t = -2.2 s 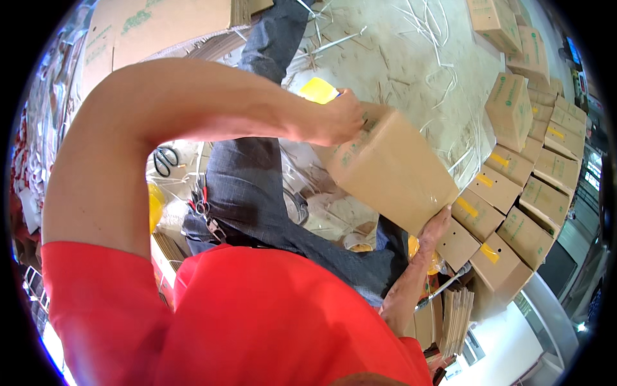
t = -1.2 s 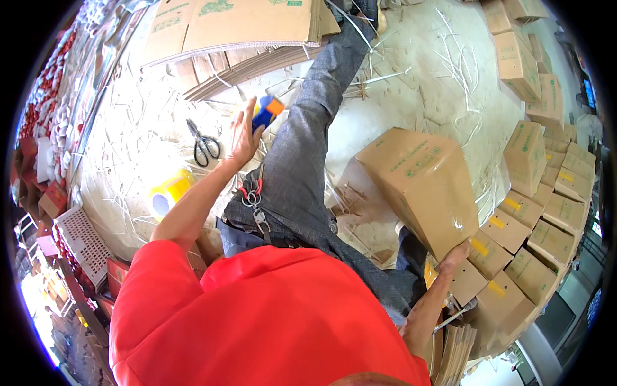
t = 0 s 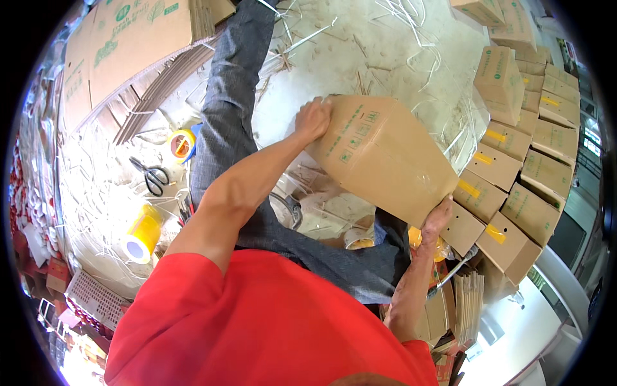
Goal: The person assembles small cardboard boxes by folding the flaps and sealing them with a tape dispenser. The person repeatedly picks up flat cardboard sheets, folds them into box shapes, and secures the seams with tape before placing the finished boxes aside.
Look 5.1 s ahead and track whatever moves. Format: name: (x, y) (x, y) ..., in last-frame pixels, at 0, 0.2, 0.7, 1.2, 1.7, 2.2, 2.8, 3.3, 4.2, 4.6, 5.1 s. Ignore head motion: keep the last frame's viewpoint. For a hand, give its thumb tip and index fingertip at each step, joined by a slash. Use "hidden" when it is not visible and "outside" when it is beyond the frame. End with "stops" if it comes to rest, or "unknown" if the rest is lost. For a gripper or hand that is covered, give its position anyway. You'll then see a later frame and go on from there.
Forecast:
brown cardboard box with green print: (130, 48) (130, 48) (130, 48) (130, 48) (130, 48) (130, 48) (101, 52) (280, 82) (381, 197) (384, 202) (397, 189)
left hand: (327, 102)/(321, 101) (324, 115)/(316, 111) (311, 130)/(317, 100) unknown
right hand: (451, 194)/(438, 189) (452, 191)/(442, 187) (415, 183)/(411, 178) (464, 203)/(467, 202) (416, 175)/(421, 171) (380, 223)/(394, 208) (374, 214)/(383, 204) (467, 191)/(504, 174) (458, 212)/(453, 205) (448, 217)/(443, 203) (432, 207)/(430, 194)

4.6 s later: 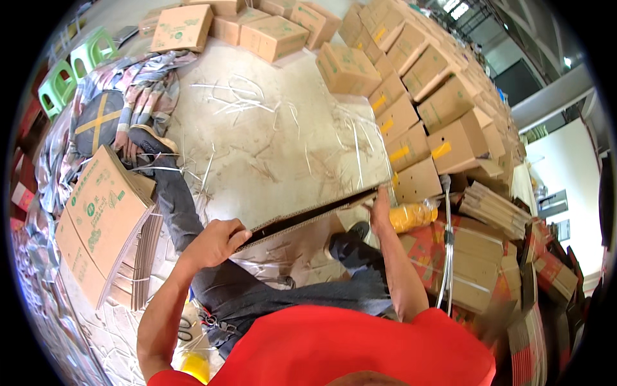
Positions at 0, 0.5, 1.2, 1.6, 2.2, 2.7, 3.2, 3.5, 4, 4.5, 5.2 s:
brown cardboard box with green print: (308, 216) (295, 199) (286, 181) (285, 185) (276, 180) (269, 194) (273, 193) (270, 205) (270, 202) (267, 204) (274, 200)
left hand: (248, 236)/(239, 236) (225, 209)/(220, 195) (259, 176)/(252, 159) (273, 227)/(262, 208) (251, 177)/(246, 165) (234, 203)/(220, 191) (302, 151)/(308, 127) (306, 183)/(318, 166) (302, 195)/(312, 178) (304, 198)/(312, 179) (194, 286)/(182, 283)
right hand: (382, 185)/(375, 182) (352, 190)/(349, 186) (311, 188)/(319, 177) (319, 179)/(315, 183) (313, 190)/(321, 183) (322, 198)/(324, 192) (322, 199)/(322, 192) (321, 203)/(325, 192) (322, 202)/(327, 187) (319, 191)/(317, 198) (336, 180)/(330, 184)

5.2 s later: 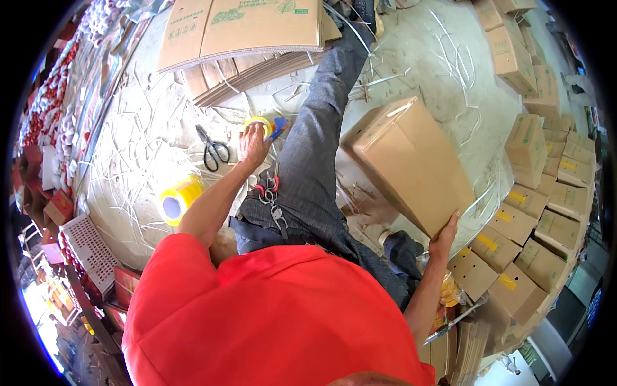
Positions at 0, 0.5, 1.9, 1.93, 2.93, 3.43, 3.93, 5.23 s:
brown cardboard box with green print: (410, 164) (406, 158) (419, 170) (419, 170) (419, 170) (419, 170) (419, 170) (384, 148)
blue and orange tape dispenser: (264, 128) (264, 110) (448, 187) (448, 187) (449, 203) (441, 192) stops
left hand: (269, 139)/(262, 126) (270, 123)/(255, 114) (435, 196)/(459, 177) (435, 195)/(459, 177) (429, 198)/(466, 206) (425, 187)/(456, 198) (430, 190)/(453, 195) (430, 188)/(446, 193)
right hand: (458, 212)/(448, 205) (450, 208)/(441, 200) (465, 208)/(447, 200) (466, 209)/(447, 201) (453, 207)/(444, 205) (452, 224)/(441, 228) (425, 204)/(416, 207) (420, 167)/(420, 160)

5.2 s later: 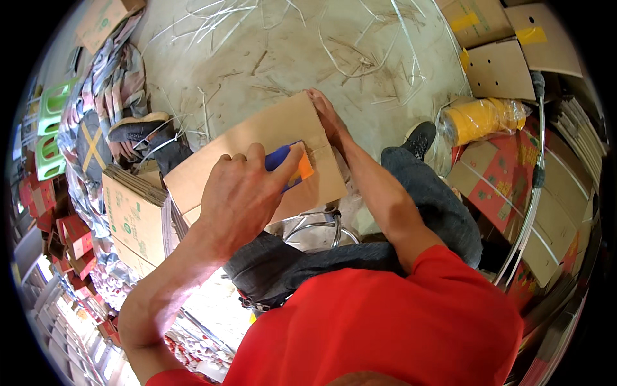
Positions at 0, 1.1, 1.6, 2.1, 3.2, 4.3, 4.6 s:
brown cardboard box with green print: (258, 162) (244, 185) (269, 198) (312, 134) (338, 124) (344, 121) (351, 118)
blue and orange tape dispenser: (287, 166) (220, 218) (191, 260) (202, 238) (249, 156) (247, 143) (224, 152)
left hand: (273, 182)/(293, 149) (245, 170)/(254, 159) (201, 219)/(202, 199) (242, 195)/(233, 170) (277, 148)/(280, 138) (272, 130)/(252, 124) (248, 132)/(229, 127)
right hand: (310, 101)/(308, 91) (325, 117)/(324, 122) (354, 123)/(350, 120) (410, 73)/(402, 74) (449, 78)/(442, 79) (457, 76)/(449, 76) (458, 75)/(448, 78)

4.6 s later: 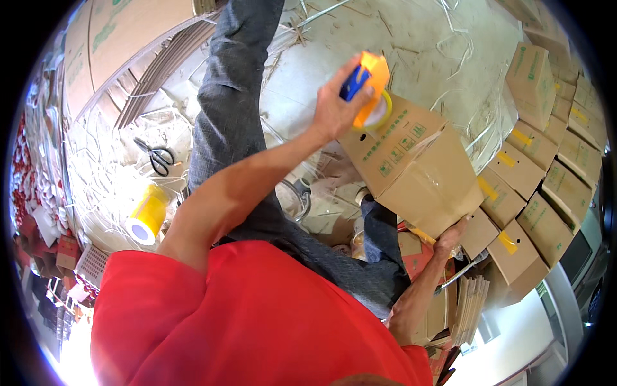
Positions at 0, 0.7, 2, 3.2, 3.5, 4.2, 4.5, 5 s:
brown cardboard box with green print: (413, 166) (417, 156) (421, 141) (402, 118) (385, 114) hidden hidden hidden
brown cardboard box with green print: (123, 41) (123, 41) (123, 41) (123, 41) (123, 41) (123, 41) (123, 41) (111, 23)
blue and orange tape dispenser: (367, 90) (365, 106) (181, 131) (179, 145) stops
left hand: (366, 86)/(351, 56) (363, 98)/(348, 70) (196, 137)/(177, 121) (377, 125)/(387, 107) (470, 128)/(476, 100) (295, 40)/outside (174, 47)/(150, 18) (161, 41)/(158, 7)
right hand: (469, 215)/(459, 205) (470, 215)/(461, 203) (468, 215)/(461, 205) (449, 206)/(442, 202) (488, 228)/(493, 224) (465, 193)/(469, 185) (444, 174)/(450, 164) (434, 173)/(440, 160)

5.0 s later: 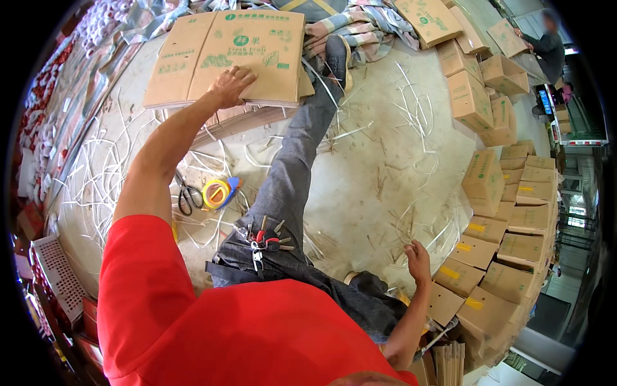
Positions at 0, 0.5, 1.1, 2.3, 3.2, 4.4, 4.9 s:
brown cardboard box with green print: (227, 58) (221, 55) (252, 58) (374, 197) (380, 226) (379, 215) (378, 203)
left hand: (241, 103)/(255, 75) (269, 105)/(292, 86) (320, 96)/(344, 88) (379, 196)/(380, 188) (356, 206)/(350, 193) (387, 165)/(388, 155) (381, 164)/(389, 152)
right hand: (409, 249)/(412, 241) (402, 242)/(405, 235) (398, 232)/(409, 220) (443, 278)/(439, 277) (427, 273)/(428, 265) (426, 266)/(424, 260) (406, 238)/(418, 237)

